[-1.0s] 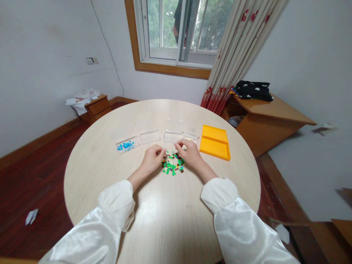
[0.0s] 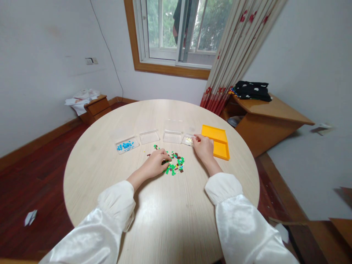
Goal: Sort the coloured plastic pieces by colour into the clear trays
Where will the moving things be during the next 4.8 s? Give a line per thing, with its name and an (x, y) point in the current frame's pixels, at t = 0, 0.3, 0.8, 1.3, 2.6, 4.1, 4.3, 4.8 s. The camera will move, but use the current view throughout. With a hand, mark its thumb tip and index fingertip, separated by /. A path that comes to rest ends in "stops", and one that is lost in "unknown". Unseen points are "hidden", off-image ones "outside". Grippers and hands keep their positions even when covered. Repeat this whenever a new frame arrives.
small white plastic piece: hidden hidden (170, 165) (168, 155) (192, 137) hidden hidden hidden
small white plastic piece: hidden hidden hidden hidden hidden (169, 164) (169, 162) (168, 153)
left hand: (168, 163)/(172, 163) (169, 164)/(172, 165) (169, 166)/(170, 168) (168, 155)/(170, 157) (169, 155)/(168, 160) (169, 164)/(169, 166) (168, 162)/(169, 165) (166, 152)/(168, 153)
right hand: (194, 137)/(194, 136) (193, 138)/(193, 136) (193, 138)/(193, 136) (180, 143)/(177, 143) (194, 136)/(190, 138) (188, 140)/(185, 139) (181, 145)/(177, 145) (170, 152)/(167, 155)

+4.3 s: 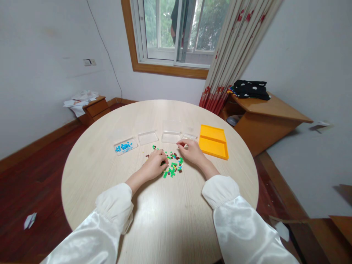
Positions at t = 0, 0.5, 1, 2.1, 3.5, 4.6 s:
small white plastic piece: (167, 163) (166, 154) (169, 151) (192, 135) hidden hidden
small white plastic piece: hidden hidden hidden (164, 163) (164, 156) (171, 149)
left hand: (167, 163)/(168, 166) (164, 153)/(166, 154) (166, 151)/(168, 153) (163, 164)/(165, 167) (163, 155)/(164, 158) (164, 152)/(167, 154)
right hand: (179, 145)/(175, 145) (169, 153)/(165, 156) (169, 150)/(169, 152) (192, 138)/(192, 133) (177, 144)/(174, 144) (172, 149)/(170, 151)

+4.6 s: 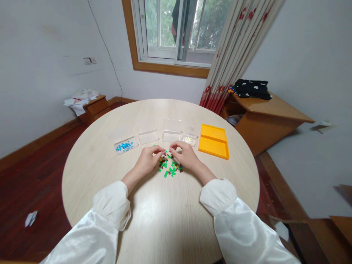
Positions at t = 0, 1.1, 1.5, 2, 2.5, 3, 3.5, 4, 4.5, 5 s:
small white plastic piece: (170, 149) (191, 135) hidden hidden hidden hidden hidden hidden hidden hidden
small white plastic piece: hidden hidden (176, 170) (165, 150) (166, 151) (181, 139) (191, 136) hidden hidden hidden
left hand: (163, 152)/(166, 154) (176, 177)/(178, 175) (176, 173)/(177, 177) (167, 150)/(166, 152) (169, 150)/(167, 153) (168, 150)/(166, 154) (168, 155)/(167, 161) (176, 169)/(182, 163) (176, 168)/(179, 166) (167, 165)/(170, 168)
right hand: (171, 149)/(170, 151) (194, 137)/(190, 135) (192, 138)/(189, 135) (171, 148)/(167, 148) (166, 152)/(164, 153) (181, 141)/(179, 144) (192, 137)/(191, 136) (187, 140)/(184, 139) (186, 141)/(183, 141) (185, 142)/(182, 141)

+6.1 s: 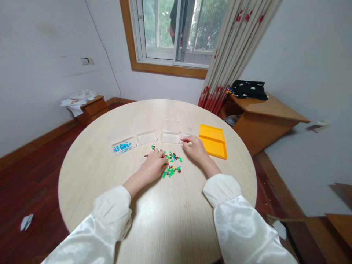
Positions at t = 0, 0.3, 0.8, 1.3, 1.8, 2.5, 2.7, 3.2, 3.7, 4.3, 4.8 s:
small white plastic piece: (167, 163) (166, 163) (166, 153) (171, 147) (192, 135) hidden hidden hidden hidden hidden hidden
small white plastic piece: hidden hidden hidden hidden hidden (167, 158) (166, 152) (166, 150) (180, 139) (191, 134) hidden
left hand: (166, 164)/(167, 166) (165, 163)/(166, 167) (163, 152)/(165, 154) (167, 155)/(169, 156) (169, 165)/(172, 166) (167, 158)/(168, 161) (165, 152)/(167, 154) (169, 151)/(168, 152) (161, 144)/(160, 152) (150, 141)/(151, 150) (146, 142)/(150, 144)
right hand: (183, 142)/(180, 142) (183, 143)/(180, 142) (168, 154)/(165, 153) (173, 146)/(172, 148) (193, 138)/(191, 134) (187, 138)/(184, 135) (179, 143)/(175, 143) (167, 153)/(166, 151) (181, 141)/(179, 142) (193, 138)/(189, 135) (181, 144)/(175, 143)

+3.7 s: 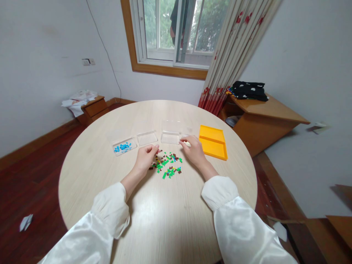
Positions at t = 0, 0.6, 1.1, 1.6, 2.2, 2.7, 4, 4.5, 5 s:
dark brown rectangular plastic piece: hidden hidden (155, 152) (155, 152) (156, 151) (157, 151) (176, 138) stops
small white plastic piece: (180, 140) (191, 135) hidden hidden hidden hidden hidden hidden hidden
left hand: (161, 145)/(160, 153) (150, 142)/(151, 151) (146, 143)/(150, 145) (156, 154)/(158, 153) (154, 154)/(156, 158) (154, 152)/(155, 154) (157, 149)/(159, 153) (156, 152)/(161, 148) (157, 153)/(161, 154)
right hand: (181, 142)/(179, 143) (193, 139)/(189, 136) (181, 145)/(175, 144) (177, 148)/(171, 148) (176, 150)/(170, 149) (175, 149)/(169, 149) (179, 141)/(176, 138) stops

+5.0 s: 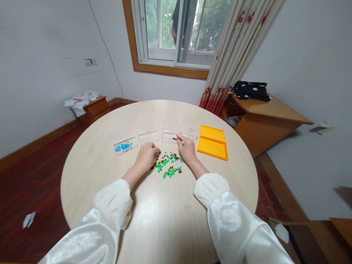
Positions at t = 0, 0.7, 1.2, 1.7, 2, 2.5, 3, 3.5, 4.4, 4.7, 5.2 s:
small dark brown plastic piece: (158, 153) (161, 147) (164, 148) (175, 136) (168, 137) stops
small dark brown plastic piece: hidden hidden hidden hidden hidden hidden (158, 154) (158, 151) (166, 144) (178, 137) (177, 135)
right hand: (179, 140)/(175, 136) (161, 150)/(160, 148) (165, 148)/(163, 148) (180, 137)/(178, 133) (180, 137)/(176, 134) (179, 138)/(175, 135) (179, 139)/(175, 135) (168, 147)/(164, 145) (168, 146)/(165, 146) (179, 138)/(176, 137) (179, 138)/(176, 135)

